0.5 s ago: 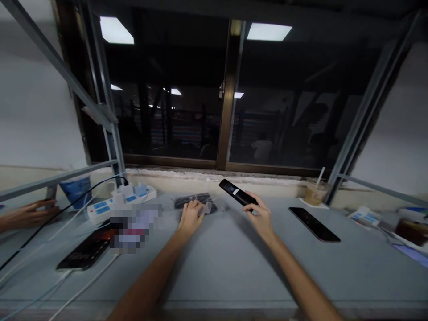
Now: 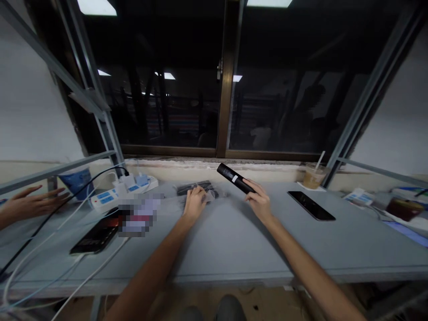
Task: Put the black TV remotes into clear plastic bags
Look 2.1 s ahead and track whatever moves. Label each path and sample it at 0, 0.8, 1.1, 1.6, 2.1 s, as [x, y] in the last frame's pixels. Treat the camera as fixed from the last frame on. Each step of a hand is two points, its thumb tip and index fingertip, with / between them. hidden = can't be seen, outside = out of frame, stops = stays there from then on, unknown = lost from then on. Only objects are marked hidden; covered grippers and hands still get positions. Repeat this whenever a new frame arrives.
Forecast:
black TV remote: [237, 181] [234, 182] [238, 184] [244, 188] [242, 196]
left hand: [203, 199]/[207, 198] [206, 199]/[211, 197] [206, 200]/[212, 195] [213, 198]/[213, 192] [221, 212]/[219, 205]
right hand: [251, 195]/[245, 204] [249, 196]/[247, 201] [253, 185]/[257, 183] [259, 180]/[260, 181] [254, 183]/[254, 184]

